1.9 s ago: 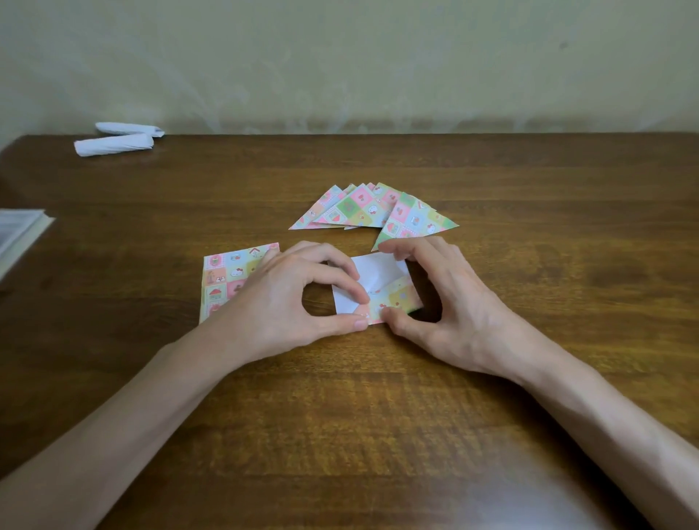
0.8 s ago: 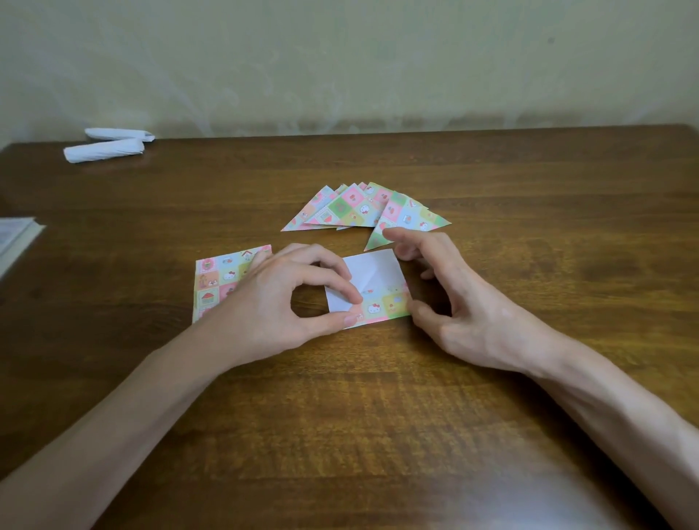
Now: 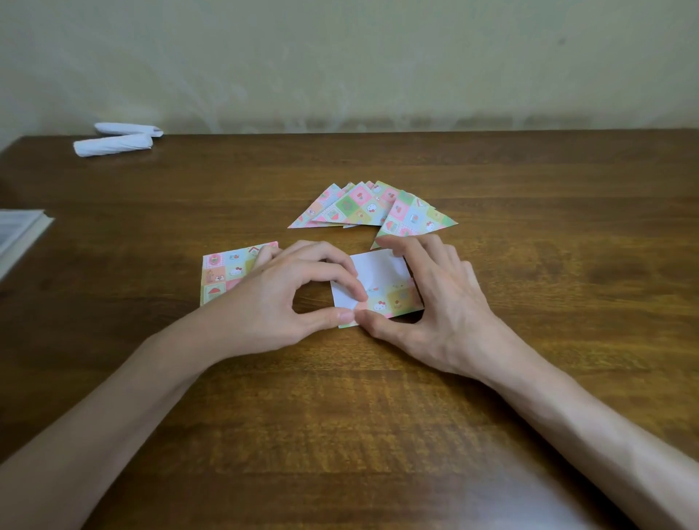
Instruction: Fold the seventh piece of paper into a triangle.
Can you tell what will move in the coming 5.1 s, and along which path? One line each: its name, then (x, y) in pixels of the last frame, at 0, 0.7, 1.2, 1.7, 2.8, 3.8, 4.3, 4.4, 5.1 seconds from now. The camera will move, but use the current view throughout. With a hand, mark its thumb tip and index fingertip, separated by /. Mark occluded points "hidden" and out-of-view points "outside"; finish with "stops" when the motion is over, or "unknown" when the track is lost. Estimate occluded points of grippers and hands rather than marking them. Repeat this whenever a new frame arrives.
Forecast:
pastel patterned origami paper: (377, 287) (375, 287) (380, 298) (380, 292) (370, 336) (354, 303) stops
left hand: (360, 309)/(366, 296) (362, 317)/(366, 301) (359, 321)/(370, 291) (354, 318)/(367, 319) (338, 301)/(382, 304) (371, 304)/(370, 296) (364, 307)/(374, 245) (363, 307)/(372, 244) (366, 310)/(363, 271)
right hand: (357, 316)/(374, 241) (408, 308)/(399, 227) (424, 279)/(402, 239) (396, 277)/(402, 242) (406, 293)/(387, 277) (393, 303)/(397, 306) (386, 300)/(397, 305) (385, 302)/(398, 305) (383, 301)/(368, 288)

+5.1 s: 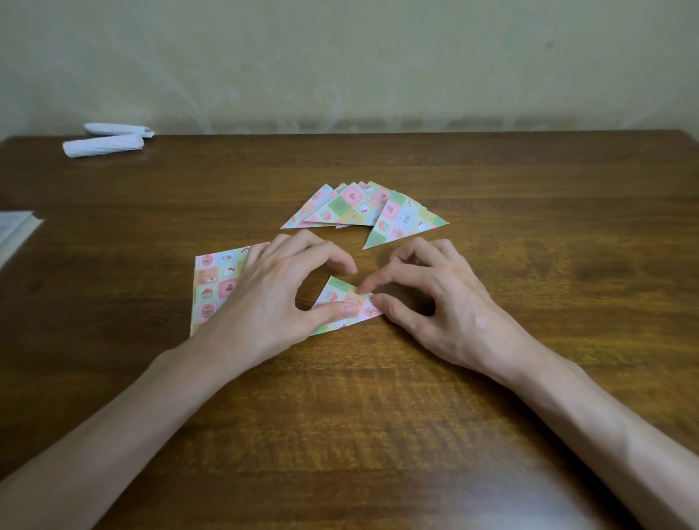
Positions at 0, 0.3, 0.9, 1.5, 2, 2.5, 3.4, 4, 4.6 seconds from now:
pastel patterned origami paper: (342, 304) (342, 306) (360, 298) (358, 296) stops
left hand: (359, 309)/(355, 271) (355, 309)/(350, 291) (357, 307)/(367, 284) (336, 312)/(358, 281) (337, 311)/(356, 281) (327, 326)/(357, 282) (332, 322)/(359, 283) (339, 321)/(358, 301) (337, 316)/(372, 303)
right hand: (375, 300)/(360, 287) (376, 298)/(359, 289) (366, 288)/(379, 293) (361, 302)/(380, 292) (342, 309)/(376, 289) (333, 315)/(375, 290) (333, 316)/(364, 258) (374, 296)/(374, 248) (413, 291)/(389, 238)

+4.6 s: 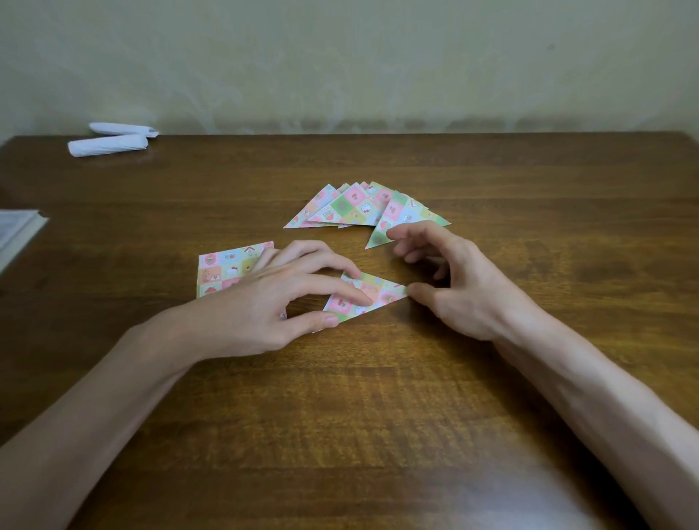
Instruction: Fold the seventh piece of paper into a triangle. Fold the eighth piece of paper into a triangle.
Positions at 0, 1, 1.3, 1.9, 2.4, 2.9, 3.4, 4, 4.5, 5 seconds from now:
pastel patterned origami paper: (356, 296) (359, 293) (358, 294) (361, 291) (369, 239) (342, 224) stops
pastel patterned origami paper: (229, 271) (229, 271) (229, 271) (229, 271) (229, 271) (229, 271) (229, 271) (207, 295) (228, 259) (349, 257)
left hand: (339, 315)/(374, 302) (338, 316)/(385, 307) (338, 314)/(382, 293) (337, 298)/(351, 233) (297, 249)/(316, 223) (284, 240)/(303, 220) (224, 219)/(242, 187) (216, 212)/(239, 183) (231, 202)/(233, 189) (308, 246)/(315, 240)
right hand: (414, 291)/(391, 238) (406, 278)/(389, 258) (388, 286)/(379, 265) (383, 284)/(390, 280) (391, 238)/(395, 235) (365, 219)/(370, 217) (341, 214)/(345, 215) (239, 318)/(258, 284) (266, 268)/(269, 240) (370, 230)/(368, 227)

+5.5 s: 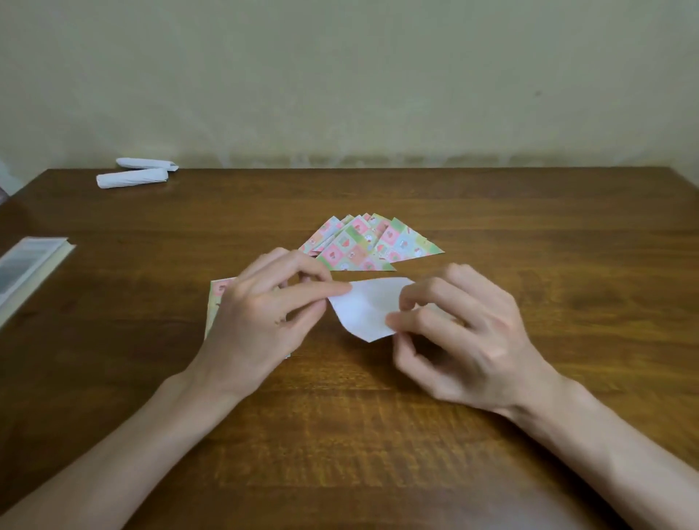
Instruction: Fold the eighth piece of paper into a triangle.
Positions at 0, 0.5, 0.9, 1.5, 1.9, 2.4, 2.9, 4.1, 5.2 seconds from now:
pastel patterned origami paper: (376, 306) (382, 311) (394, 310) stops
left hand: (317, 286)/(339, 282) (336, 332)/(344, 321) (346, 336)/(355, 327) (350, 333)/(362, 324) (350, 335)/(358, 329) (349, 339)/(355, 331) (350, 336)/(355, 330) (344, 348)/(351, 339) (367, 328)/(357, 306)
right hand: (405, 314)/(404, 316) (398, 354)/(396, 347) (398, 322)/(410, 340) (394, 310)/(393, 301) (399, 314)/(399, 314) (396, 313)/(386, 308) (396, 327)/(384, 315) stops

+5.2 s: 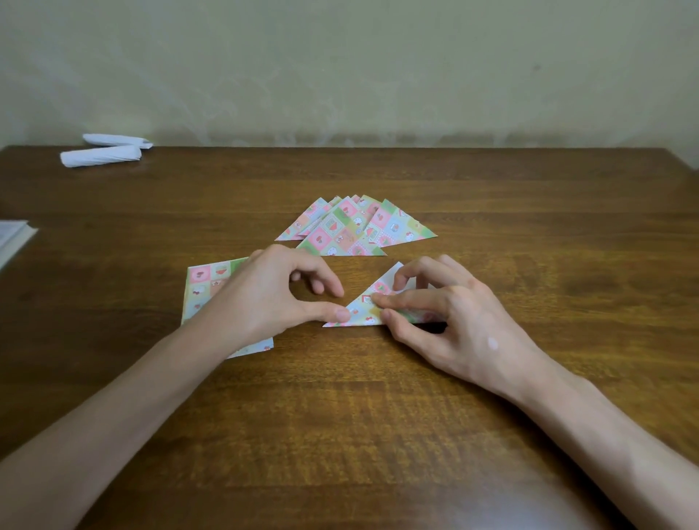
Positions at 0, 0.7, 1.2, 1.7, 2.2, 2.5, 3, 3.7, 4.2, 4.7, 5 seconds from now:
left hand: (355, 316)/(345, 293) (356, 318)/(363, 300) (355, 321)/(361, 302) (350, 326)/(361, 304) (345, 325)/(359, 306) (350, 324)/(359, 304) (357, 318)/(355, 302) (354, 317)/(366, 310) (350, 316)/(380, 311) (360, 319)/(384, 309) (356, 318)/(392, 307)
right hand: (386, 311)/(376, 301) (368, 307)/(383, 310) (348, 317)/(390, 310) (347, 321)/(386, 308) (341, 326)/(381, 305) (345, 325)/(381, 305) (363, 320)/(385, 306) (374, 324)/(381, 307) (380, 322)/(376, 303) (387, 318)/(377, 300) (398, 319)/(383, 271)

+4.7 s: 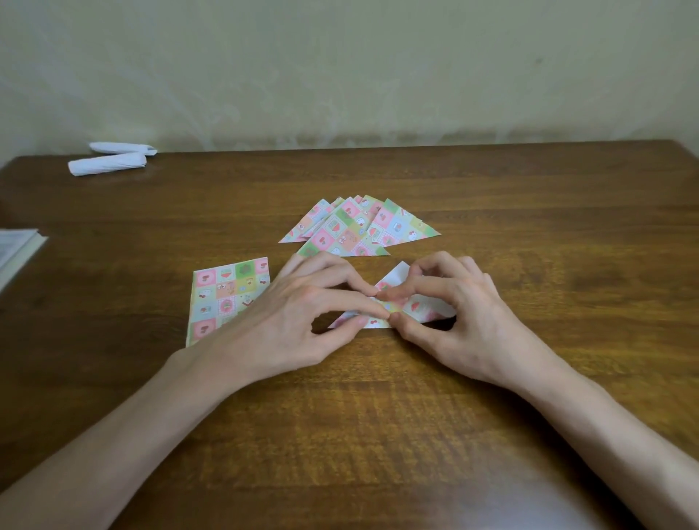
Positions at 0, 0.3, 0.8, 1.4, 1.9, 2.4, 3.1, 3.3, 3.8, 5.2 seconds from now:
pastel patterned origami paper: (399, 304) (400, 300) (400, 300) (399, 297) (398, 301) (393, 298) (396, 298) (397, 298) (397, 300) (374, 309)
left hand: (364, 319)/(388, 309) (360, 318)/(396, 307) (354, 322)/(409, 315) (329, 324)/(408, 310) (281, 312)/(369, 320) (333, 316)/(355, 319) (355, 312)/(356, 299) (357, 317)/(360, 294) (355, 316)/(361, 291) (367, 318)/(352, 296)
right hand: (391, 317)/(381, 300) (402, 318)/(386, 271) (419, 320)/(395, 266) (432, 316)/(403, 256) (435, 324)/(400, 269) (358, 323)/(383, 247) (371, 317)/(387, 245) (387, 313)/(387, 246) (430, 321)/(397, 250) (397, 344)/(392, 323)

